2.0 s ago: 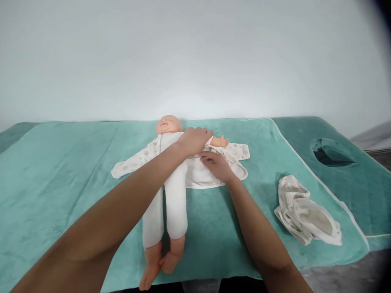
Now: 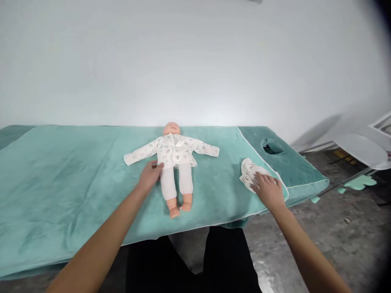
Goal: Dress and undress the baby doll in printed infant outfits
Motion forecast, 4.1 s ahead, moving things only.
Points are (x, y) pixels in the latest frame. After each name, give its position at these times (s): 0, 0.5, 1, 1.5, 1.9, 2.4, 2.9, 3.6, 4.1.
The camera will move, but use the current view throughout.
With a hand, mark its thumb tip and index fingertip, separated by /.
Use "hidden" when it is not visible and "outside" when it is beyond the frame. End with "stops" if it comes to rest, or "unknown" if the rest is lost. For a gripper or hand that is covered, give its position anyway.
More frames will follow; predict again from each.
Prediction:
white printed baby pants: (254, 176) (200, 231) (191, 241) (183, 254) (208, 249) (213, 251) (212, 250) (192, 247) (196, 233)
left hand: (164, 164)/(159, 160) (193, 205)/(197, 200) (183, 232)/(187, 235) (157, 251)/(147, 238) (200, 256)/(206, 257) (216, 259)/(205, 257) (212, 273)/(205, 255) (193, 219)/(192, 212) (191, 208)/(191, 200)
right hand: (255, 183)/(256, 176) (200, 276)/(186, 282) (211, 241)/(213, 221) (205, 230)/(208, 232) (207, 226)/(202, 217) (217, 241)/(221, 243) (222, 244)/(217, 247) (204, 247)/(192, 238) (200, 224)/(191, 215)

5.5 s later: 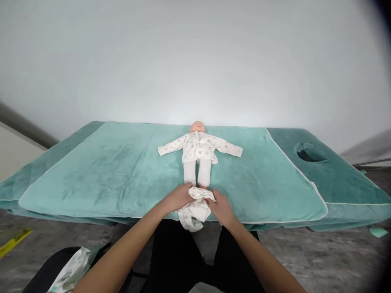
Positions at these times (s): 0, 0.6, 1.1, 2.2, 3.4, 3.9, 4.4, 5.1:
white printed baby pants: (195, 208) (198, 201) (200, 185) (197, 180) (197, 174) (197, 175) (190, 199) (189, 187)
left hand: (199, 196)/(197, 195) (204, 187)/(206, 183) (205, 164)/(209, 161) (200, 158)/(197, 159) (197, 153)/(201, 155) (195, 158)/(198, 157) (179, 193)/(182, 193) (180, 158)/(177, 167)
right hand: (205, 196)/(206, 198) (215, 186)/(212, 184) (220, 166)/(216, 165) (204, 159)/(202, 158) (200, 163)/(196, 160) (199, 165)/(196, 162) (187, 186)/(194, 182) (196, 167)/(199, 166)

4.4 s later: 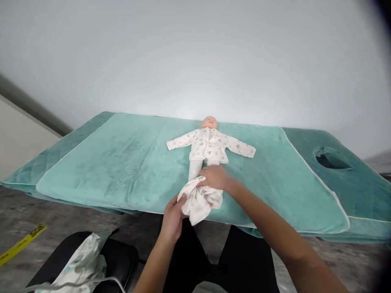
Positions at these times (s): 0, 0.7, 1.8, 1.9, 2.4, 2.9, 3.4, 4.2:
white printed baby shirt: (208, 145) (208, 145) (225, 147) (232, 142) stops
white printed baby pants: (199, 199) (199, 187) (199, 181) (199, 181) (199, 180) (202, 169) (203, 168) (205, 164)
left hand: (189, 193)/(191, 192) (190, 156)/(187, 165) unknown
right hand: (196, 185)/(203, 181) (207, 166)/(209, 166) (230, 154)/(230, 155) (217, 159)/(218, 162) (216, 153)/(216, 156) (216, 140)/(218, 142) (222, 136)/(222, 140) (221, 144)/(220, 142)

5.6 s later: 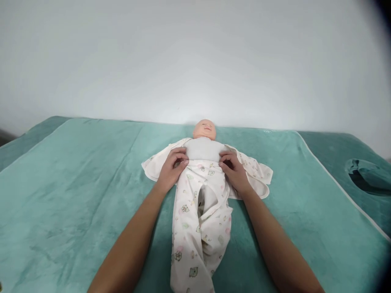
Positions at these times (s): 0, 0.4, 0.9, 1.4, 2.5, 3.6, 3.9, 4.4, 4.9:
white printed baby pants: (200, 218) (200, 217) (201, 212) (202, 211) (207, 217) (199, 205) (201, 207) (199, 205) (201, 210)
left hand: (187, 162)/(187, 160) (188, 158)/(185, 158) (184, 154)/(185, 152) (184, 171)/(185, 163) (189, 167)/(186, 164) (194, 210)/(194, 196) (194, 213)/(194, 202) (188, 209)/(193, 194) (192, 208)/(195, 192)
right hand: (221, 165)/(222, 163) (220, 161)/(223, 163) (220, 153)/(224, 153) (226, 169)/(223, 160) (222, 161)/(223, 162) (225, 198)/(218, 190) (221, 201)/(215, 191) (223, 199)/(221, 194) (229, 221)/(226, 223)

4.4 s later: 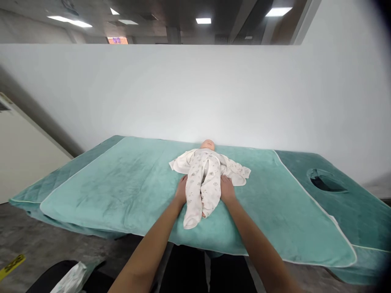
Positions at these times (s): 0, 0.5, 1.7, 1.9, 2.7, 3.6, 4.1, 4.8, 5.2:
white printed baby pants: (202, 186) (202, 187) (205, 196) (208, 196) (207, 192) (208, 199) (208, 194) (208, 198) (205, 196)
left hand: (195, 186)/(198, 178) (198, 187)/(200, 178) (189, 193)/(194, 191) (192, 192)/(197, 188) (211, 231)/(216, 220) (196, 162)/(199, 161) (197, 160)/(196, 161) (193, 171)/(195, 168) (192, 167)/(194, 162)
right hand: (217, 183)/(216, 182) (219, 193)/(217, 196) (224, 191)/(220, 192) (229, 189)/(224, 189) (225, 246)/(228, 250) (218, 160)/(217, 161) (215, 160)/(217, 161) (218, 169)/(216, 169) (216, 166)/(218, 166)

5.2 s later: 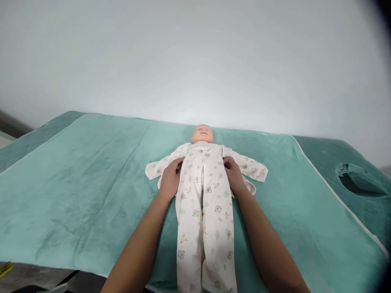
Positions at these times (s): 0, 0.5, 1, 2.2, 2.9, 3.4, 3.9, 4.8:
baby doll: (203, 174) (203, 174) (203, 174) (203, 174) (203, 177) (213, 173) (213, 177) (211, 180)
white printed baby shirt: (238, 163) (238, 163) (238, 163) (238, 163) (238, 163) (238, 163) (238, 163) (236, 171)
white printed baby pants: (205, 215) (207, 213) (206, 213) (202, 209) (202, 207) (219, 199) (219, 206) (216, 213)
left hand: (184, 167)/(188, 159) (186, 173)/(192, 170) (188, 169)/(188, 165) (184, 166)/(183, 161) (185, 204)/(192, 191) (211, 208)/(211, 189) (186, 214)/(191, 213) (169, 187)/(168, 188)
right hand: (220, 167)/(223, 165) (222, 164)/(224, 162) (217, 168)/(213, 163) (220, 167)/(217, 168) (219, 211)/(211, 201) unknown

